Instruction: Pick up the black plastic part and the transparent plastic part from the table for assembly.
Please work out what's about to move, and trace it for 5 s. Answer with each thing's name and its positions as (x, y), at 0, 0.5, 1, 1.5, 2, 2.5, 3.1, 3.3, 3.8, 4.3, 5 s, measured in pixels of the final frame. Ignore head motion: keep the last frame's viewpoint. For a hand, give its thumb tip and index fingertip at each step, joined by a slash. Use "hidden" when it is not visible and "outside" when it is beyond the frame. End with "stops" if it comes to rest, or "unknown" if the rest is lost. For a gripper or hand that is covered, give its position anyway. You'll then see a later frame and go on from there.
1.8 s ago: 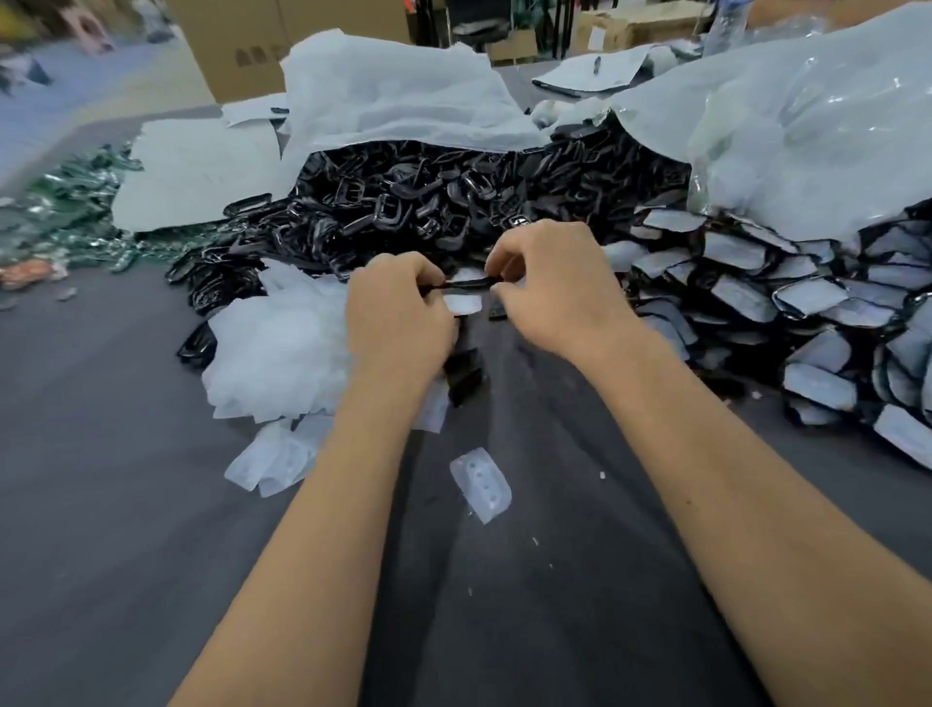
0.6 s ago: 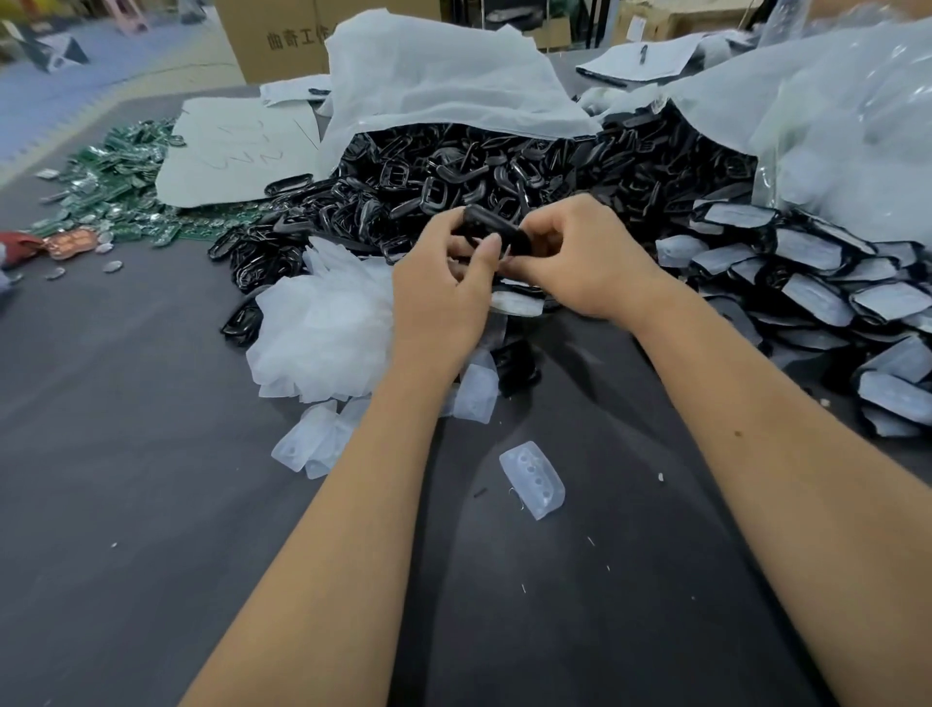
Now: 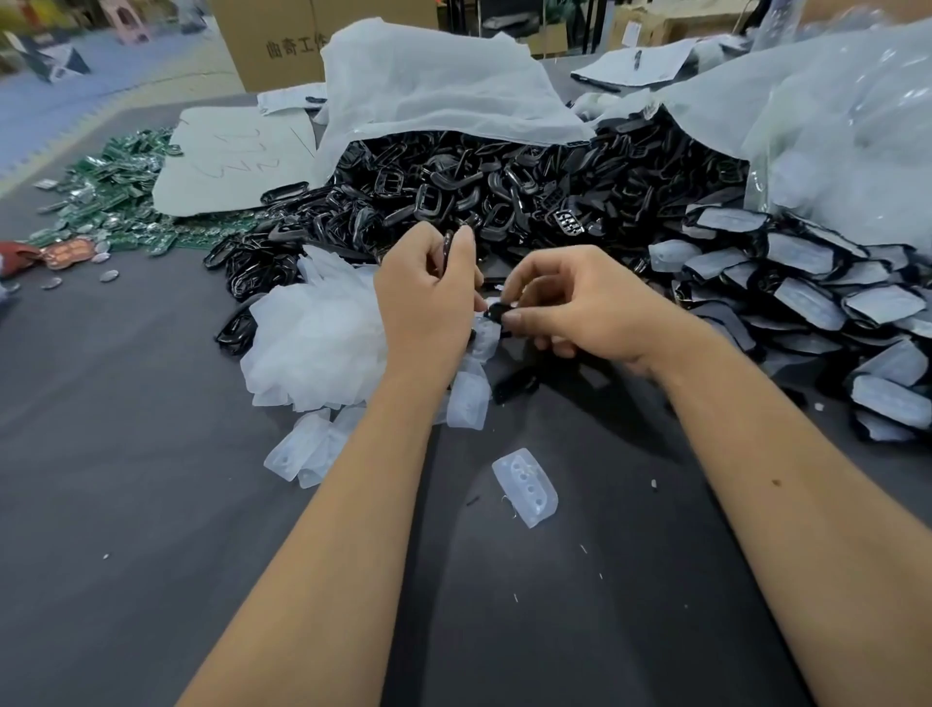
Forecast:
black plastic key fob shell: (447, 251) (474, 257) (472, 260) (479, 288) (463, 263) (482, 261) (499, 277) (501, 278) (511, 277) (499, 280) (468, 263)
small black button insert: (498, 312) (508, 267) (526, 278) (509, 283) (513, 267) (510, 267) (506, 277) (505, 278) (511, 278) (500, 282) hidden
translucent silicone pad: (467, 399) (467, 399) (467, 399) (467, 399) (467, 399) (467, 399) (467, 399) (467, 399) (467, 399) (467, 399) (482, 357)
left hand: (457, 235)/(446, 284) (482, 272)/(473, 253) (483, 271)/(463, 240) (468, 251)/(468, 261) (480, 285)/(455, 238) (474, 277)/(482, 245) (471, 275)/(499, 263) (472, 277)/(500, 263) (487, 278)/(500, 267) (487, 289)/(493, 271) (459, 271)/(455, 255)
right hand: (504, 322)/(507, 309) (522, 282)/(505, 253) (529, 263)/(530, 249) (515, 267)/(528, 261) (529, 271)/(532, 241) (524, 261)/(537, 258) (515, 266)/(533, 271) (515, 266)/(536, 274) (512, 279)/(531, 280) (508, 285)/(515, 276) (470, 366)/(501, 354)

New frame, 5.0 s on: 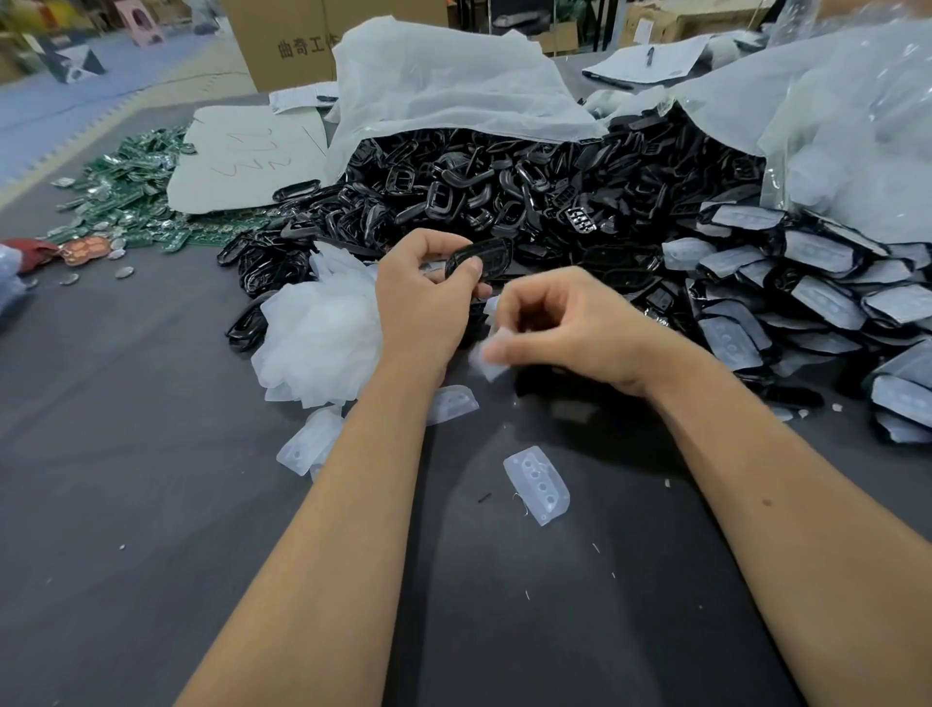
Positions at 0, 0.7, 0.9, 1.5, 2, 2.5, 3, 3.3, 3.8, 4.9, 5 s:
black plastic key fob shell: (479, 259) (494, 266) (497, 267) (497, 272) (503, 272) (499, 272) (506, 273) (512, 274) stops
translucent silicone pad: (492, 354) (554, 247) (556, 243) (538, 262) (529, 257) (510, 273) (505, 272) (512, 277) stops
left hand: (470, 268)/(466, 252) (483, 276)/(482, 263) (487, 277)/(485, 266) (488, 280)/(487, 269) (487, 283)/(495, 260) (491, 280)/(497, 255) (472, 287)/(505, 257) (470, 285)/(508, 258) (481, 288)/(513, 258) (493, 281)/(509, 262) (493, 281)/(508, 261)
right hand: (481, 363)/(512, 351) (565, 220)/(553, 252) (549, 257)/(561, 206) (540, 255)/(538, 256) (541, 263)/(546, 251) (527, 266)/(535, 262) (516, 270)/(525, 262) (514, 274)/(554, 260) (517, 272)/(563, 258) (513, 277)/(558, 256) (512, 277)/(556, 255)

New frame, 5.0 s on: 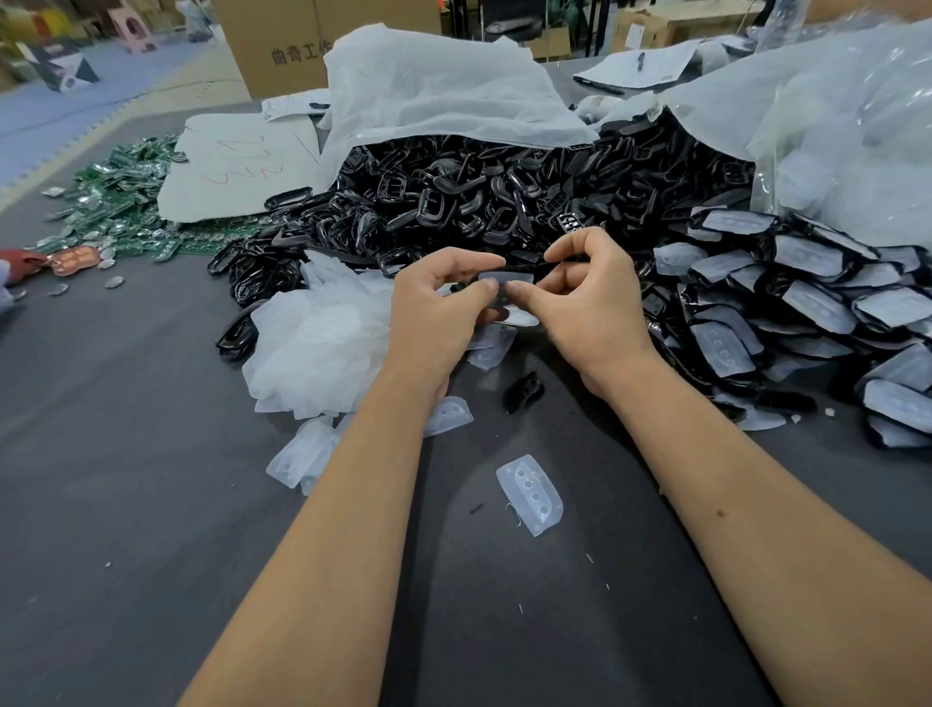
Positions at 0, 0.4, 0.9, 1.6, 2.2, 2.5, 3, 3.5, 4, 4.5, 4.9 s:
black plastic key fob shell: (507, 283) (506, 283) (502, 284) (504, 281) (508, 284) (504, 284) (503, 282) (506, 280) (504, 289) (502, 281) (500, 241)
left hand: (485, 289)/(500, 269) (485, 291)/(501, 271) (483, 289)/(497, 269) (482, 283)/(494, 269) (489, 280)/(498, 266) (491, 287)/(500, 267) (485, 282)/(496, 262) (498, 283)/(498, 269) (493, 291)/(505, 272) (478, 275)/(491, 276) (480, 258)/(485, 244)
right hand: (504, 284)/(547, 261) (501, 286)/(541, 262) (512, 274)/(529, 272) (523, 253)/(518, 292) (527, 262)/(522, 279) (523, 264)/(523, 283) (513, 279)/(518, 279) (519, 278)/(522, 273) (528, 270)/(525, 285) (518, 282)/(501, 257) (511, 269)/(501, 268)

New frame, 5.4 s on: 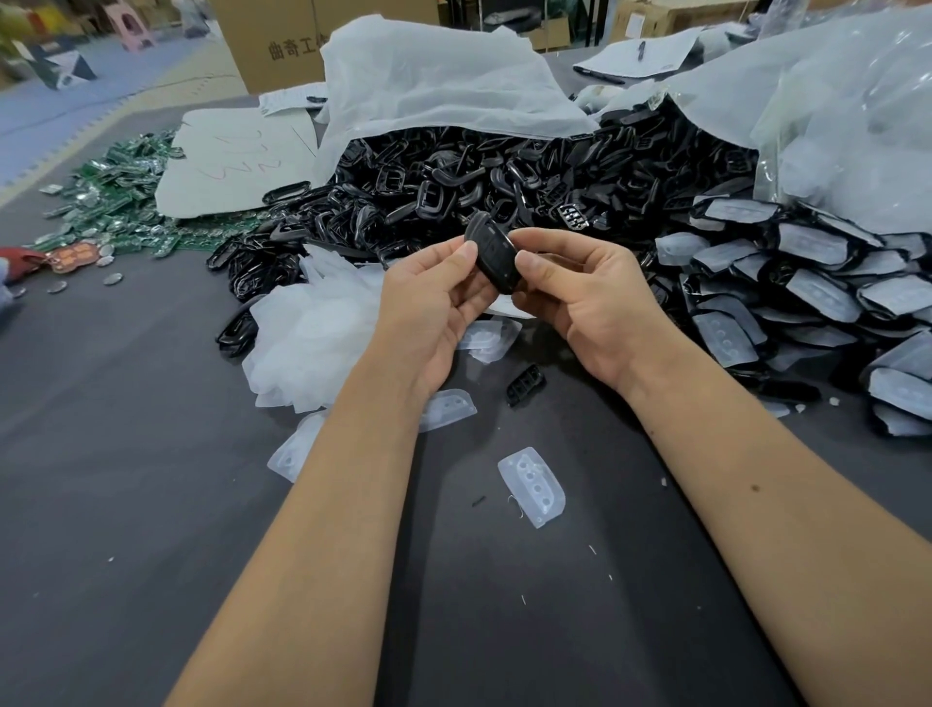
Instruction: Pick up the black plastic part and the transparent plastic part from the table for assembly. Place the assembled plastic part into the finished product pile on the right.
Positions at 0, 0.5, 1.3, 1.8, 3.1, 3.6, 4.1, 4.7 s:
black plastic key fob shell: (494, 252) (498, 250) (487, 264) (504, 271) (507, 271) (587, 248) (802, 233) hidden
translucent silicone pad: hidden hidden hidden (505, 271) (507, 271) (580, 246) (808, 246) hidden
left hand: (472, 259)/(492, 250) (477, 256)/(500, 249) (456, 248)/(485, 272) (486, 269)/(482, 281) (483, 266)/(481, 282) (551, 200)/(541, 249) (781, 162)/(763, 235) (444, 300)/(459, 282)
right hand: (520, 265)/(513, 246) (520, 267)/(517, 231) (524, 280)/(494, 257) (560, 261)/(532, 222) (490, 291)/(506, 244) (561, 262)/(588, 216) (768, 201)/(828, 158) (534, 260)/(517, 234)

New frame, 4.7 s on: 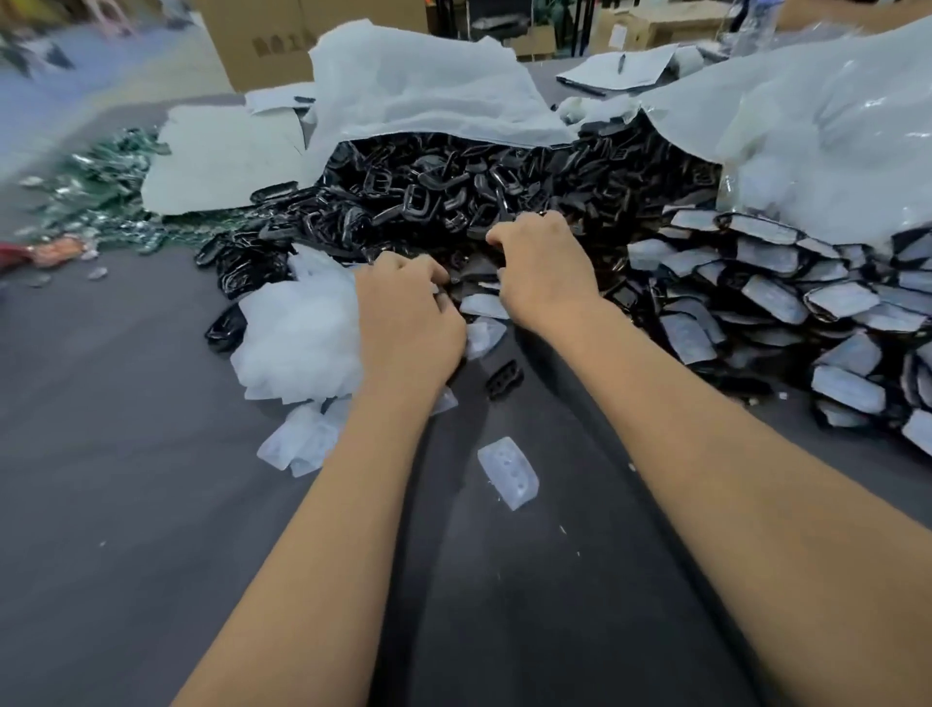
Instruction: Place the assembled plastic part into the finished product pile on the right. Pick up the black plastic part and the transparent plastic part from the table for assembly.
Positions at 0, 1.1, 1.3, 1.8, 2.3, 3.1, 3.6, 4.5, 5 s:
black plastic key fob shell: hidden (486, 273) (489, 285) (478, 266) (441, 259) (441, 236) (445, 241) (441, 243) (456, 252)
small black button insert: (504, 379) (504, 379) (504, 379) (504, 379) (495, 371) (501, 246) (510, 225) (476, 290) (488, 262)
left hand: (427, 299)/(443, 282) (462, 274)/(462, 265) (456, 274)/(461, 261) (460, 265)/(477, 250) (420, 253)/(441, 245) (438, 261)/(450, 235) (435, 272)/(455, 238) (428, 277)/(438, 243) (443, 280)/(460, 265)
right hand: (514, 262)/(498, 238) (500, 276)/(496, 258) (504, 265)/(498, 256) (481, 266)/(503, 280) (496, 387)/(494, 366) (522, 283)/(503, 240) (527, 272)/(522, 221) (487, 297)/(475, 279) (499, 260)/(507, 267)

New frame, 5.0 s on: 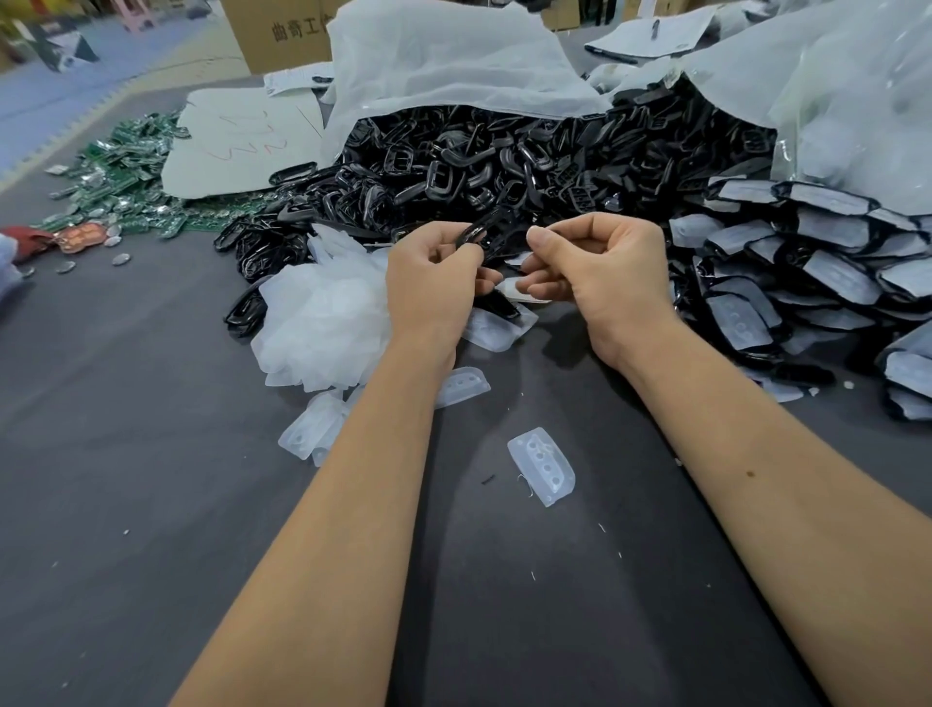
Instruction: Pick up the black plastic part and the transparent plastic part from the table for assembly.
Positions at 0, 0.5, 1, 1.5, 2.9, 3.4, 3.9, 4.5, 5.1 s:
black plastic key fob shell: (484, 230) (481, 214) (485, 233) (486, 231) (499, 266) (500, 256) (495, 247) (518, 244) (454, 222)
small black button insert: (518, 241) (520, 241) (524, 240) (528, 237) (502, 267) (504, 260) (499, 250) (518, 249) (457, 223)
left hand: (469, 261)/(487, 244) (471, 236)/(472, 243) (503, 257)/(480, 266) (500, 254)/(480, 265) (477, 261)/(514, 254) (499, 273)/(517, 249) (492, 262)/(506, 232) (506, 256)/(510, 238) (452, 231)/(442, 218)
right hand: (530, 237)/(539, 245) (536, 240)/(536, 241) (523, 248)/(544, 238) (535, 242)/(542, 237) (511, 253)/(531, 258) (508, 252)/(540, 245) (515, 249)/(527, 248) (529, 253)/(535, 242) (463, 339)/(485, 318)

